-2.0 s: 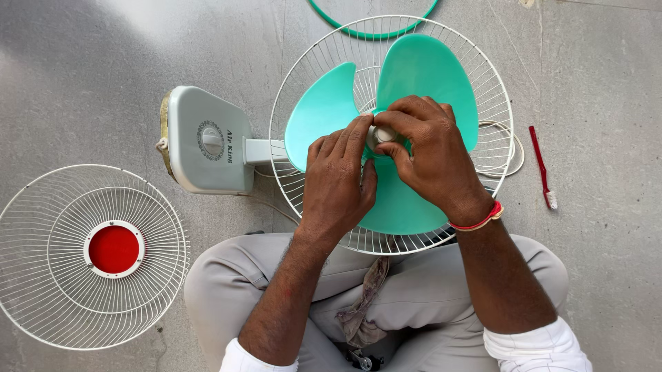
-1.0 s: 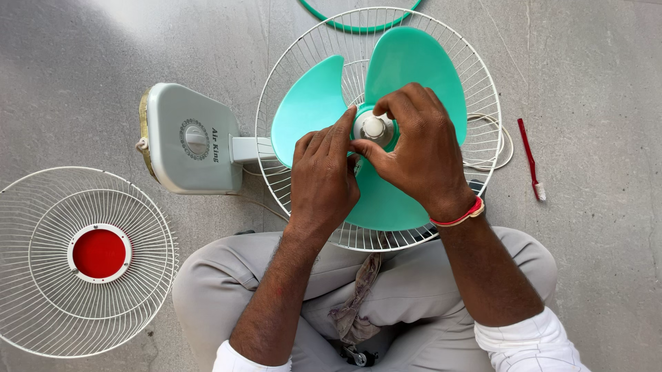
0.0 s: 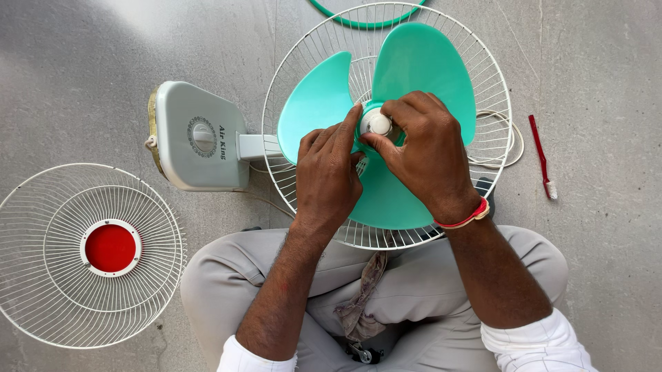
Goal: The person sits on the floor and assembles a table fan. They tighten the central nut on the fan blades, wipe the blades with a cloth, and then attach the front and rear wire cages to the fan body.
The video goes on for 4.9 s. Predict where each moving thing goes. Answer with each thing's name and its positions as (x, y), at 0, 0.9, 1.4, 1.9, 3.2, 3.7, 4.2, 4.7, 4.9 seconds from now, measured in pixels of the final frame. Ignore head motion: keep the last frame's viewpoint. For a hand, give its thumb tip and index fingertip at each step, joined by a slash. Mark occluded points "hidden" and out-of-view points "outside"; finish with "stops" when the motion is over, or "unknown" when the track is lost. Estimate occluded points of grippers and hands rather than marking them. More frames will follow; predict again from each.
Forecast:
white blade nut: (380, 123) (379, 122) (380, 127) (380, 126) (389, 122) (377, 133) (373, 137) (377, 142) (379, 140)
green fan blades: (387, 114) (385, 111) (386, 117) (383, 128) (390, 135) (385, 139) stops
grey-brown cloth: (361, 303) (361, 303) (361, 303) (361, 303) (361, 303) (350, 328) (355, 365) (488, 133) (400, 114)
left hand: (358, 153)/(357, 108) (359, 153)/(358, 109) (358, 156)/(365, 120) (356, 154)/(364, 118) (369, 149)/(364, 110) (389, 146)/(376, 121) (388, 148)/(372, 130) (401, 154)/(375, 122) (399, 148)/(378, 123)
right hand: (363, 140)/(381, 117) (365, 139)/(381, 113) (368, 144)/(390, 119) (373, 141)/(383, 117) (407, 161)/(427, 137) (372, 311)/(359, 289) outside/(356, 367) (509, 128)/(498, 112) (411, 137)/(412, 130)

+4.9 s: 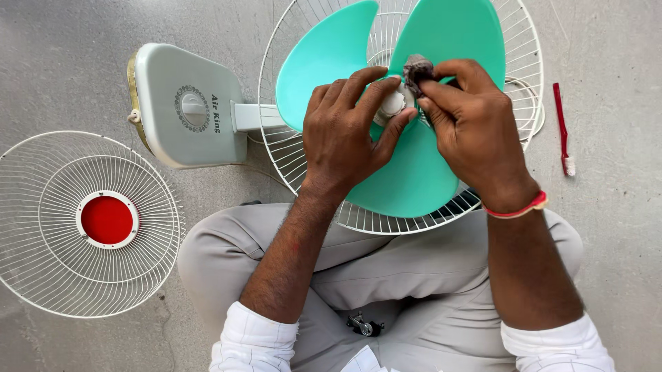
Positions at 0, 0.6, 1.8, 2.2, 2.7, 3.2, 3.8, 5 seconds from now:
grey-brown cloth: (418, 72) (464, 82) (469, 94) (452, 102) (438, 143) (417, 180) (439, 96) (493, 114)
left hand: (415, 112)/(392, 83) (415, 116)/(391, 89) (320, 92)/(296, 69) (310, 93)/(278, 67) (303, 90)/(276, 61) (309, 92)/(285, 59) (317, 78)/(275, 47) (352, 86)/(276, 49)
right hand: (430, 99)/(431, 92) (477, 55)/(478, 43) (485, 73)/(482, 66) (460, 94)/(458, 85) (382, 187)/(364, 179) (363, 222)/(347, 217) (436, 99)/(435, 86) (500, 53)/(504, 40)

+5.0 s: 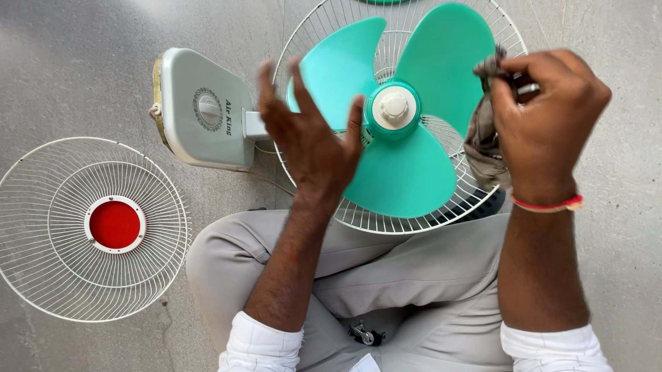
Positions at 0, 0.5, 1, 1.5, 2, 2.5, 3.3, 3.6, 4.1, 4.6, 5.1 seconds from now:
white blade nut: (394, 106) (399, 98) (400, 96) (419, 121) stops
green fan blades: (393, 111) (401, 101) (402, 99) (435, 130) (435, 130) (435, 130) (435, 130) (435, 130) (435, 130) (409, 123) (407, 130)
grey-brown cloth: (487, 124) (468, 114) (468, 109) (510, 127) (442, 294) (577, 306) (512, 130) (496, 130) (479, 116) (474, 165) (456, 160)
left hand: (359, 96)/(292, 59) (399, 116)/(391, 84) (396, 119)/(389, 85) (408, 121)/(394, 77) (365, 241)/(370, 235) (420, 282)/(416, 244) (329, 153)/(311, 113) (324, 137)/(316, 114) (300, 125)/(299, 107) (297, 122)/(290, 93) (294, 119)/(278, 91)
right hand: (492, 70)/(496, 58) (461, 39)/(450, 24) (459, 73)/(475, 48) (531, 128)/(546, 127) (461, 264)/(448, 244) (624, 307)/(647, 287) (525, 95)/(534, 83) (503, 95)/(510, 82) (475, 101)/(482, 91) (382, 173)/(386, 168) (460, 160)/(451, 152)

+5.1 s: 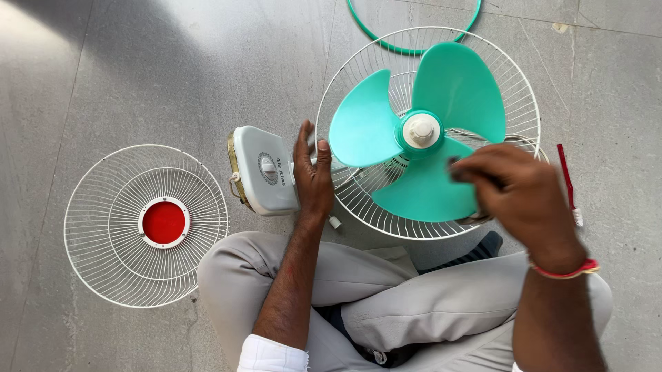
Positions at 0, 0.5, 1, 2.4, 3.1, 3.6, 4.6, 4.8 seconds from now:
grey-brown cloth: (463, 176) (503, 165) (498, 167) (434, 139) (477, 142) (426, 166) (426, 207) (453, 200)
left hand: (323, 143)/(311, 122) (321, 151)/(324, 165) (351, 157)/(330, 126) (358, 167)/(346, 143) (366, 173)/(343, 138) (381, 195)/(354, 143) (376, 193)/(351, 164) (377, 182)/(335, 134)
right hand: (467, 177)/(459, 169) (505, 142)/(508, 138) (508, 140)/(510, 134) (430, 160)/(440, 132) (516, 146)/(514, 153) (424, 174)/(421, 164) (448, 212)/(423, 203) (470, 205)/(451, 201)

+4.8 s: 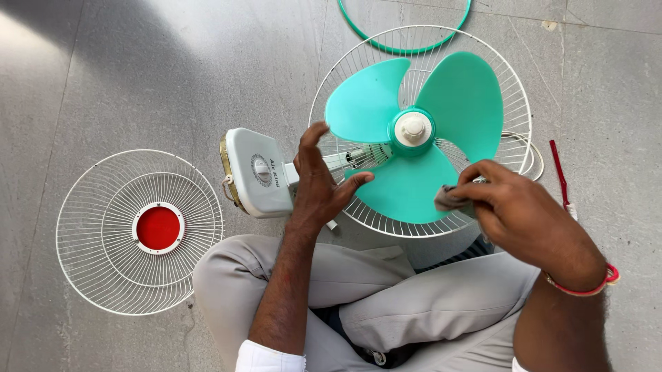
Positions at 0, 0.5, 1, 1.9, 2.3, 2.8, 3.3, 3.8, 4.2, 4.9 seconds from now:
grey-brown cloth: (450, 198) (474, 189) (424, 170) (454, 153) (432, 159) (372, 206) (402, 195) (406, 180) (393, 176) (365, 217)
left hand: (374, 181)/(331, 133) (356, 173)/(344, 138) (358, 181)/(321, 120) (352, 192)/(333, 156) (359, 178)/(335, 152) (349, 188)/(350, 177) (357, 185)/(350, 180) (332, 161)/(322, 168) (356, 176)/(342, 139) (347, 168)/(338, 126)
right hand: (467, 203)/(448, 199) (499, 169)/(501, 171) (425, 185)/(446, 155) (468, 159)/(470, 144) (444, 168)/(445, 149) (382, 217)/(371, 209) (425, 207)/(414, 197) (424, 184)/(420, 170) (405, 174)/(400, 158) (374, 210)/(363, 201)

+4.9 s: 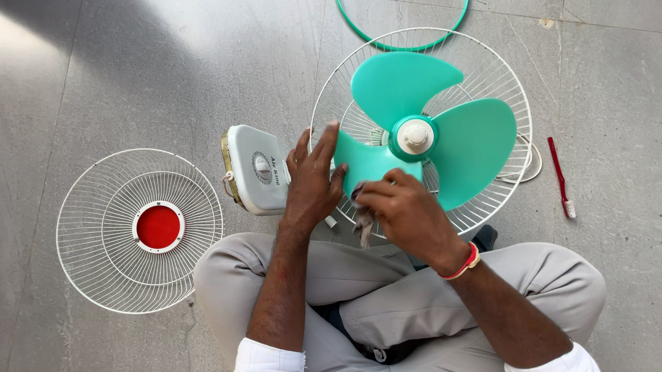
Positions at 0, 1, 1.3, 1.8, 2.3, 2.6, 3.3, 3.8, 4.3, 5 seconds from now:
grey-brown cloth: (363, 214) (446, 191) (448, 164) (401, 177) (426, 183) (406, 179) (559, 117) (542, 126) (595, 146) (618, 204)
wire cage with red centre: (157, 227) (157, 227) (157, 227) (157, 227) (157, 227) (157, 227) (157, 227) (162, 225) outside (479, 116)
left hand: (345, 166)/(336, 124) (345, 155)/(335, 163) (359, 177)/(335, 130) (360, 183)/(352, 172) (355, 180)/(351, 173) (355, 179)/(351, 172) (144, 192)/(142, 185) (167, 293)/(168, 293) (72, 316)/outside (382, 209)/(329, 181)
right hand: (373, 208)/(361, 199) (463, 195)/(447, 178) (462, 166)/(454, 149) (406, 196)/(394, 184) (431, 203)/(419, 196) (411, 198)/(401, 186) (599, 112)/(592, 106) (593, 93)/(594, 114) (651, 103)/(647, 109) outside/(608, 124)

